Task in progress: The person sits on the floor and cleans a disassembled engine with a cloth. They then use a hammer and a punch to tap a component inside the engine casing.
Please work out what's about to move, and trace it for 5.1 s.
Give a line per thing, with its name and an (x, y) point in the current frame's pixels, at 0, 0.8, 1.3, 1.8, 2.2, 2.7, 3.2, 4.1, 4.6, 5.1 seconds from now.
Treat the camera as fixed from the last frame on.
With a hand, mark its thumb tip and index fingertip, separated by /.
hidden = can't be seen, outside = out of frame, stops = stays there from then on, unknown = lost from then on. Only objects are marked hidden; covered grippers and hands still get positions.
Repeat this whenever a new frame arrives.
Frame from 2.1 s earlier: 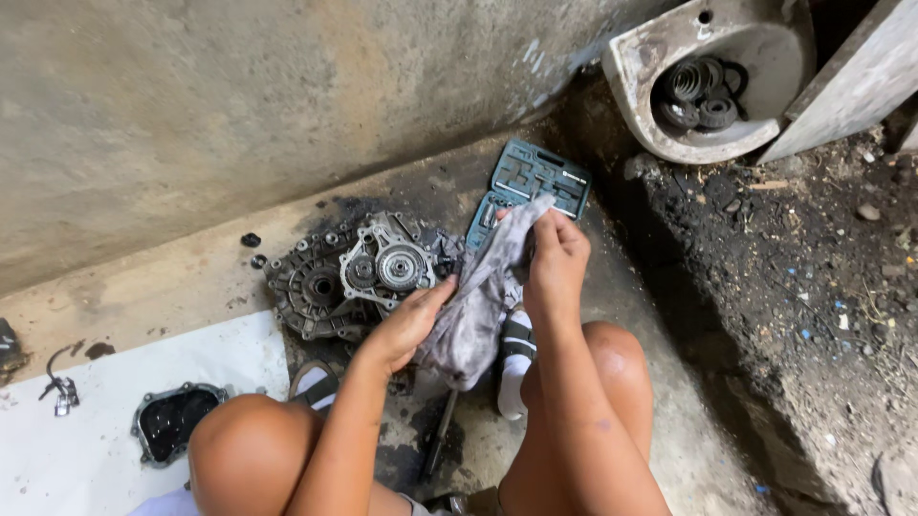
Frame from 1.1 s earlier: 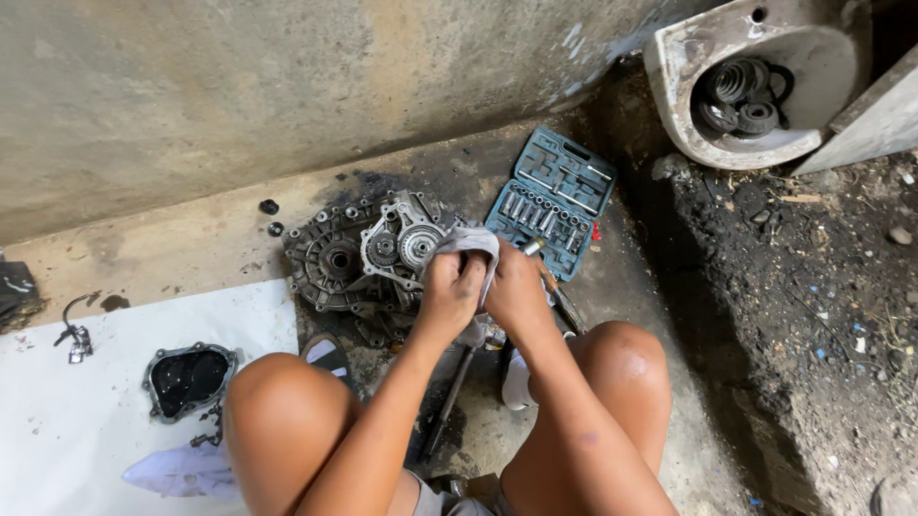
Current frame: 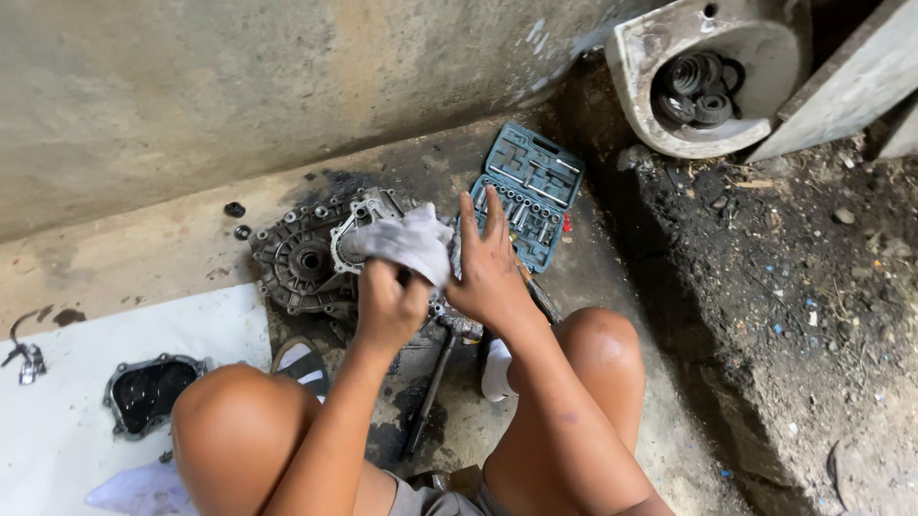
stained grey cloth rag: (409, 241) (413, 224) (341, 229) (425, 231) (396, 206) (372, 213) (394, 212) (382, 225) (375, 220) (385, 246)
left hand: (422, 263)/(430, 250) (406, 215)/(404, 236) (307, 188)/(344, 179) (400, 215)/(443, 204) (339, 192)/(391, 177) (287, 201)/(345, 162) (379, 232)/(417, 211) (413, 249)/(402, 254) (381, 220)/(393, 246) (361, 213)/(392, 234)
right hand: (437, 272)/(469, 194) (415, 285)/(405, 216) (359, 298)/(373, 197) (524, 175)/(463, 190) (489, 176)/(451, 243) (419, 254)/(423, 185) (382, 289)/(388, 194) (385, 316)/(391, 263) (371, 328)/(366, 255) (448, 307)/(407, 272)

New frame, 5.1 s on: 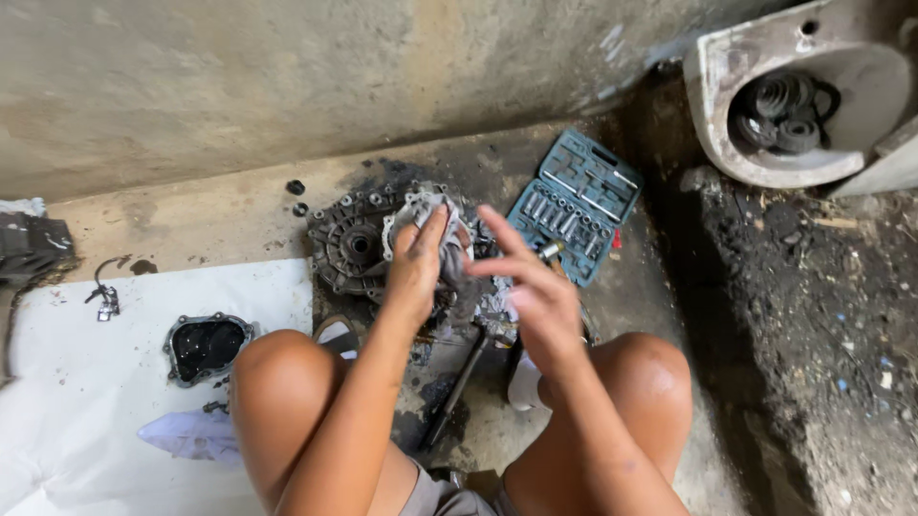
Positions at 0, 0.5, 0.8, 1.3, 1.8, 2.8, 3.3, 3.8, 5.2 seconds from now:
stained grey cloth rag: (450, 244) (487, 257) (475, 247) (475, 234) (469, 252) (509, 253) (516, 248) (550, 281) (460, 277)
left hand: (434, 211)/(458, 234) (512, 270)/(512, 263) (489, 250)/(490, 243) (423, 216)/(466, 195) (379, 197)/(458, 198) (457, 231)/(462, 226) (476, 259)/(474, 234) (466, 256)/(472, 253) (437, 229)/(462, 191)
right hand: (511, 303)/(475, 268) (603, 225)/(508, 192) (567, 241)/(492, 203) (561, 230)/(520, 210) (514, 259)/(505, 256) (561, 249)/(562, 222) (567, 262)/(570, 231) (557, 255)/(540, 242) (460, 241)/(464, 247)

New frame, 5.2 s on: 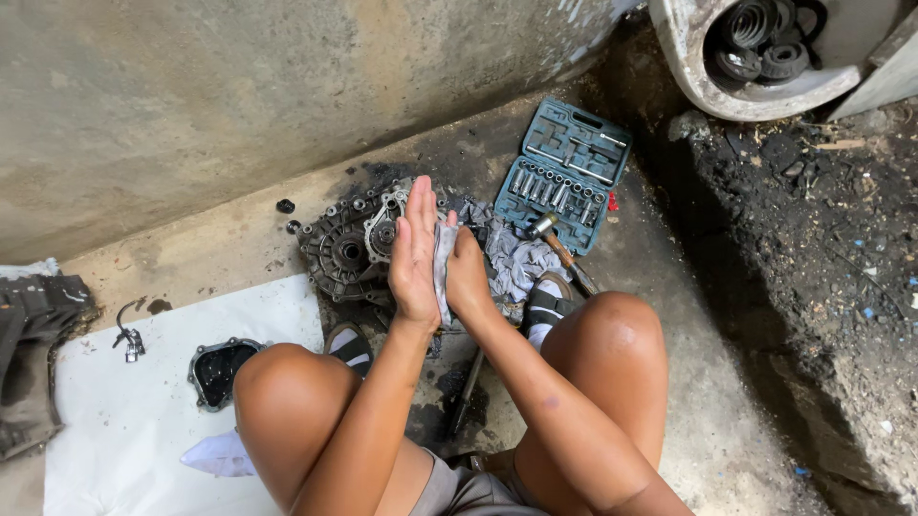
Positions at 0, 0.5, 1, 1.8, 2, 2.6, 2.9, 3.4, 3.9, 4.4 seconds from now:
stained grey cloth rag: (445, 265) (463, 257) (472, 252) (423, 282) (436, 266) (510, 225) (474, 237) (439, 208) (434, 225) (459, 213)
left hand: (398, 223)/(423, 180) (446, 261)/(455, 191) (452, 284)/(472, 196) (372, 229)/(434, 195) (386, 229)/(447, 201) (380, 232)/(477, 219) (450, 261)/(432, 192) (427, 248)/(419, 175) (443, 261)/(419, 178) (475, 256)/(434, 201)
right hand: (437, 230)/(445, 234) (466, 196)/(463, 222) (476, 189)/(469, 214) (420, 242)/(430, 257) (448, 218)/(458, 241) (547, 165)/(531, 197) (511, 197)/(481, 210) (447, 232)/(430, 207) (430, 260)/(422, 259) (452, 220)/(442, 234)

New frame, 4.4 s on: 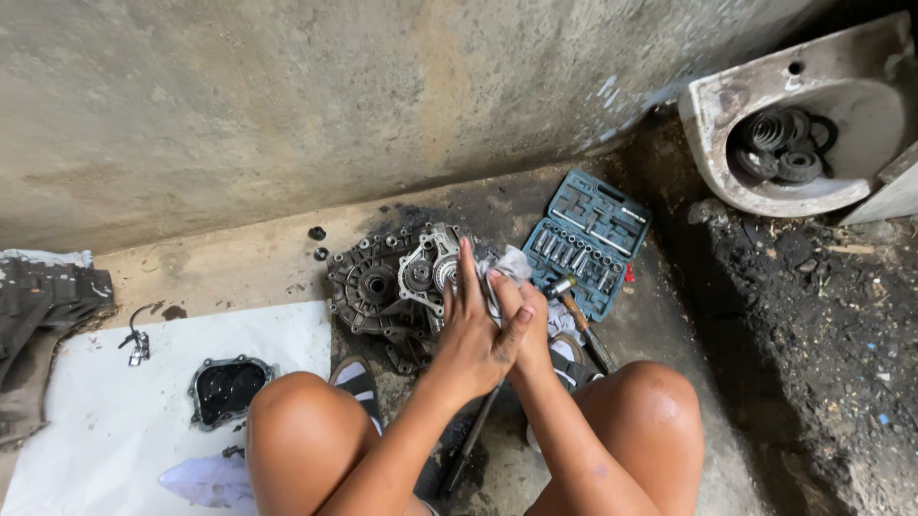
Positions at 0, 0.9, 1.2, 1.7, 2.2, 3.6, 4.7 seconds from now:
stained grey cloth rag: (505, 272) (508, 293) (515, 292) (528, 300) (546, 289) (494, 305) (459, 358)
left hand: (530, 316)/(487, 259) (555, 348)/(512, 271) (559, 352)/(522, 281) (567, 371)/(528, 308) (463, 272)/(453, 250) (468, 280)/(450, 238) (464, 269)/(425, 234)
right hand: (498, 278)/(486, 290) (519, 262)/(511, 272) (528, 257)/(519, 263) (540, 259)/(530, 271) (597, 260)/(559, 255) (498, 287)/(492, 274) (459, 348)/(450, 336)

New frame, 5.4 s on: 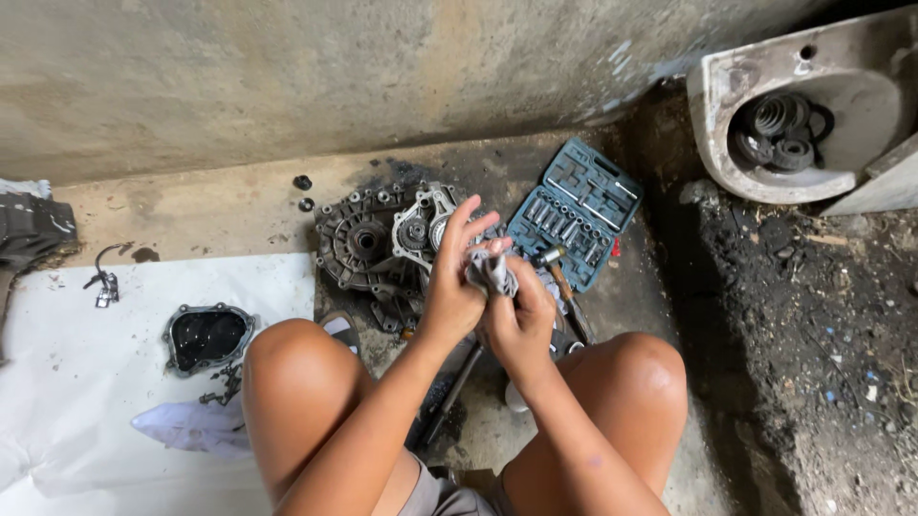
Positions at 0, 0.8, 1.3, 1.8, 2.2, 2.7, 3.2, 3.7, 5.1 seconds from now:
stained grey cloth rag: (491, 274) (474, 270) (471, 267) (563, 266) (612, 234) (541, 250) stops
left hand: (502, 255)/(476, 200) (480, 240)/(418, 195) (483, 249)/(443, 188) (499, 295)/(518, 246) (434, 225)/(417, 189) (411, 226)/(392, 192) (458, 263)/(422, 213) (458, 260)/(449, 232) (454, 247)/(437, 232)
right hand: (503, 288)/(494, 260) (482, 286)/(486, 257) (479, 284)/(477, 259) (591, 230)/(582, 218) (634, 229)/(646, 209) (637, 237)/(651, 216) (588, 239)/(593, 220) (550, 258)/(560, 234) (538, 265)/(553, 237)

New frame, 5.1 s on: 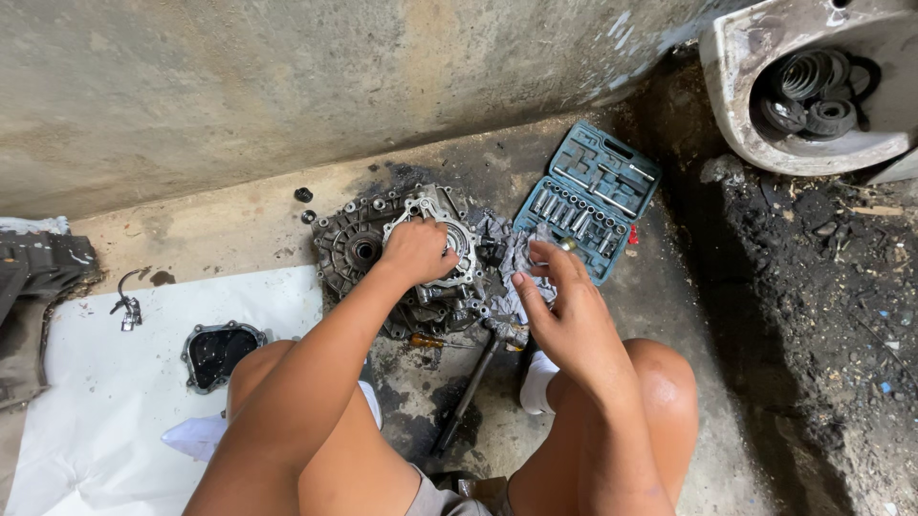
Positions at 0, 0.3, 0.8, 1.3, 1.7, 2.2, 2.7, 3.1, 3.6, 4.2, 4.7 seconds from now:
left hand: (450, 254)/(432, 240) (452, 252)/(433, 241) (448, 251)/(437, 227) (433, 255)/(441, 230) (437, 239)/(435, 222) (452, 261)/(454, 224) (465, 269)/(447, 224) (475, 259)/(463, 232) (444, 266)/(450, 230) (415, 275)/(444, 241) (417, 264)/(449, 235)
right hand: (518, 280)/(535, 246) (516, 277)/(533, 246) (517, 283)/(534, 254) (496, 285)/(515, 256) (497, 310)/(510, 284) (495, 320)/(511, 299) (494, 320)/(510, 299) (497, 319)/(515, 302) stops

